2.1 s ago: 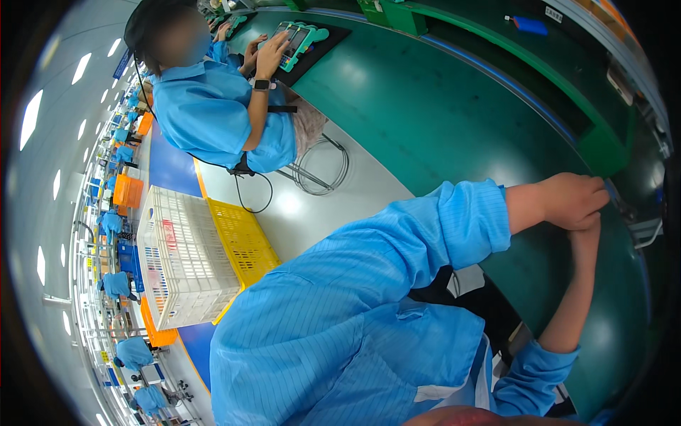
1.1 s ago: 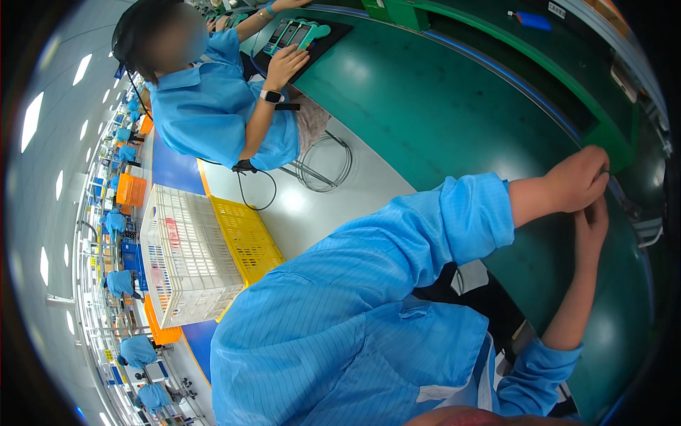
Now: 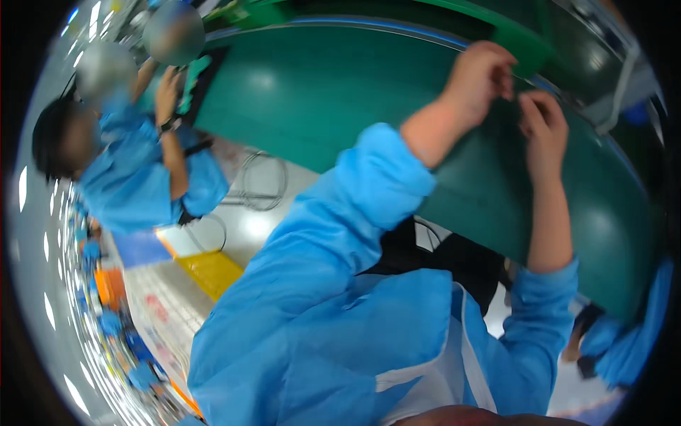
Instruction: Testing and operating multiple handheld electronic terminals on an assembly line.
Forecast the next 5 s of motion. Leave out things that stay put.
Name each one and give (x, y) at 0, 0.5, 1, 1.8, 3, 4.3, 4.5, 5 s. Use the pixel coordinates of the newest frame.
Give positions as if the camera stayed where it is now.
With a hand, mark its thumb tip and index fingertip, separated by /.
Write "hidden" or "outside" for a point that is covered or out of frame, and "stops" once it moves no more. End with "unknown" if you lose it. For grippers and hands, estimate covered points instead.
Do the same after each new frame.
left hand: (504, 57)/(513, 61) (533, 77)/(538, 81) (532, 80)/(533, 86) (524, 81)/(526, 89) (530, 84)/(534, 89) (537, 86)/(540, 83) (537, 87)/(539, 82) (537, 79)/(537, 79)
right hand: (527, 98)/(526, 99) (540, 92)/(542, 87) (534, 93)/(538, 91) (534, 97)/(538, 95) (534, 97)/(534, 92) (538, 93)/(538, 93) stops

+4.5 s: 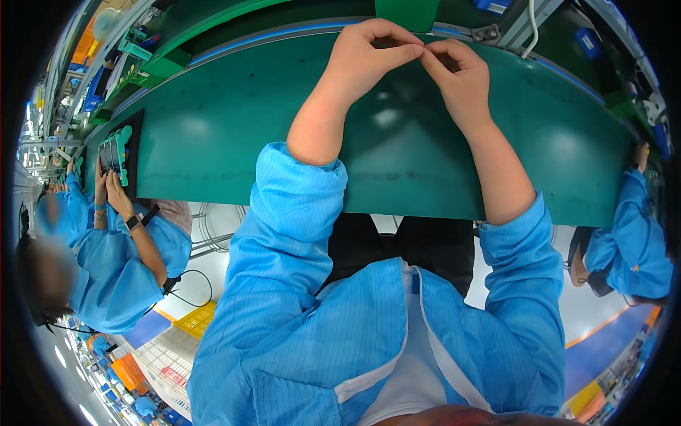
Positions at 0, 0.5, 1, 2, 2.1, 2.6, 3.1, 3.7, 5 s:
black mat: (129, 154) (129, 154) (129, 154) (129, 154) (129, 154) (129, 154) (129, 154) (129, 154) (198, 135)
left hand: (416, 52)/(417, 44) (413, 43)/(416, 42) (410, 37)/(420, 39) (467, 250)/(467, 246) (461, 255)/(461, 250) (480, 258)/(467, 246) (496, 144)/(475, 156) (440, 55)/(436, 59) (141, 141)/(142, 141)
right hand: (421, 54)/(424, 53) (419, 56)/(428, 54) (423, 61)/(426, 55) (416, 68)/(418, 61) (416, 68)/(417, 61) (413, 62)/(417, 60) (432, 43)/(437, 67) (501, 64)/(492, 61) (435, 45)/(415, 45)

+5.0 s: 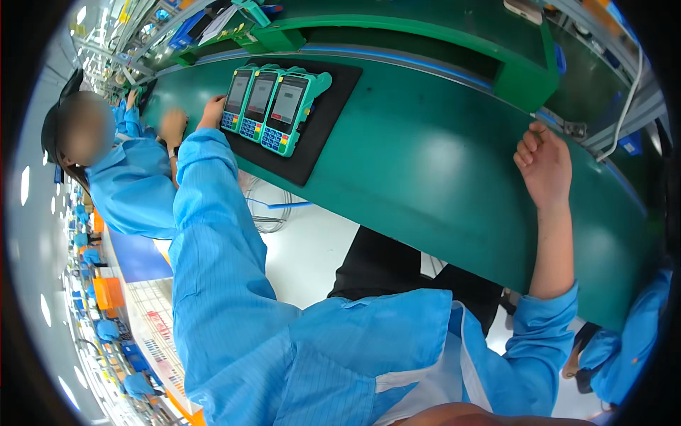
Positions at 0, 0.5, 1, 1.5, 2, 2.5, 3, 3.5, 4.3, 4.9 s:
black mat: (287, 115) (401, 156) (494, 175) stops
green handheld terminal: (237, 99) (350, 128) (491, 158) (502, 160) (501, 163) (502, 161) (498, 161) stops
green handheld terminal: (259, 103) (396, 141) (521, 168) (515, 170) stops
green handheld terminal: (287, 112) (450, 166) (560, 195) (556, 193) stops
left hand: (229, 97)/(229, 97) (327, 113)/(316, 102) (455, 114)/(430, 111) (515, 125)/(516, 106) (510, 153)/(521, 120) (505, 156)/(522, 119) (497, 158)/(519, 120) (493, 155)/(517, 120) unknown
right hand: (551, 137)/(537, 131) (548, 140)/(541, 139) (595, 175)/(593, 150) (594, 180)/(594, 150) (579, 190)/(584, 158) (582, 191)/(584, 157) (571, 194)/(573, 170) (556, 201)/(551, 194) (573, 210)/(572, 167) (577, 218)/(591, 210)

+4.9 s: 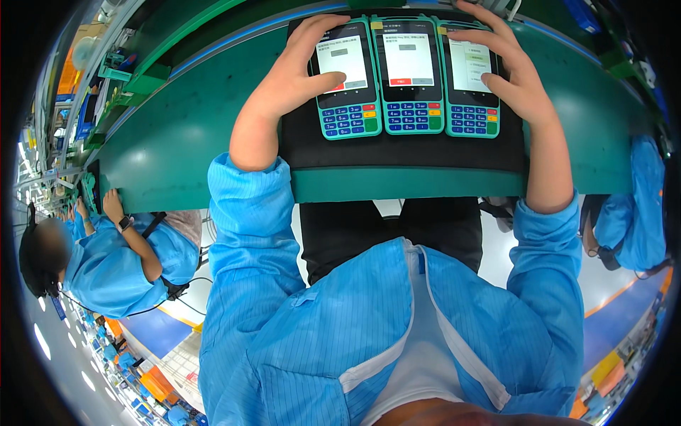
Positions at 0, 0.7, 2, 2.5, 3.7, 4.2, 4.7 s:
green handheld terminal: (346, 79) (334, 84) (333, 85) (335, 85) (339, 83) stops
left hand: (336, 77)/(348, 22) (317, 89)/(324, 29) (315, 74)/(320, 29) (326, 59)/(322, 28) (334, 53)/(336, 24) stops
right hand: (495, 89)/(499, 66) (432, 111)/(407, 87) (427, 105)/(408, 74) (430, 93)/(415, 59) (480, 47)/(462, 18) (483, 53)/(460, 26) (481, 53)/(460, 29)

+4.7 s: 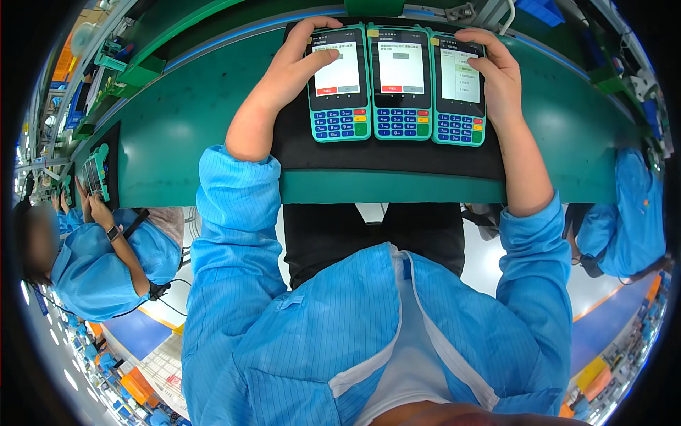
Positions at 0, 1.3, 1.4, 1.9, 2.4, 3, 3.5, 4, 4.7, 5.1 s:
green handheld terminal: (339, 83) (339, 83) (339, 83) (339, 83) (337, 83) (337, 85) (336, 84) (338, 85) (399, 83) (399, 83)
green handheld terminal: (460, 89) (459, 87) (460, 88) (460, 88) (459, 85) (459, 85) (459, 85) (459, 85) (468, 104) (462, 96)
left hand: (337, 53)/(338, 25) (336, 52)/(337, 25) (336, 52)/(337, 25) (336, 53)/(338, 27) (325, 56)/(336, 25) (325, 58)/(336, 23) (326, 57)/(335, 22) (327, 58)/(337, 23) (197, 133)/(172, 106) (112, 180)/(116, 178)
right hand: (477, 62)/(460, 37) (477, 66)/(458, 37) (478, 65)/(459, 37) (465, 66)/(452, 39) (464, 83)/(440, 66) (463, 97)/(439, 94) (462, 98)/(439, 95) (463, 87)/(438, 78) (494, 65)/(489, 34) (493, 56)/(486, 26)

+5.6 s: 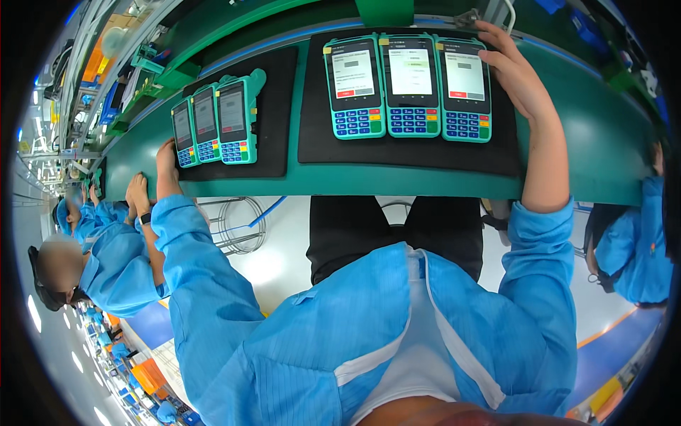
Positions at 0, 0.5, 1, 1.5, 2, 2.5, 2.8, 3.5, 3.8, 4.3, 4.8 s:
green handheld terminal: (465, 89) (465, 89) (465, 89) (465, 89) (465, 89) (465, 89) (465, 89) (494, 84) stops
black mat: (236, 119) (277, 118) (279, 116) stops
green handheld terminal: (184, 133) (213, 124) (216, 120) stops
green handheld terminal: (205, 125) (247, 116) stops
green handheld terminal: (235, 119) (288, 115) (289, 112) stops
left hand: (173, 142)/(177, 135) (193, 136)/(198, 130) (195, 133)/(198, 125) (196, 132)/(199, 125) stops
right hand: (486, 52)/(481, 27) (480, 79)/(504, 33) (404, 81)/(416, 32) (451, 79)/(451, 59) (421, 98)/(410, 81) (416, 91)/(407, 69) (407, 82)/(403, 59) (514, 84)/(514, 68) (512, 91)/(518, 74) (496, 92)/(512, 69) (503, 94)/(506, 74)

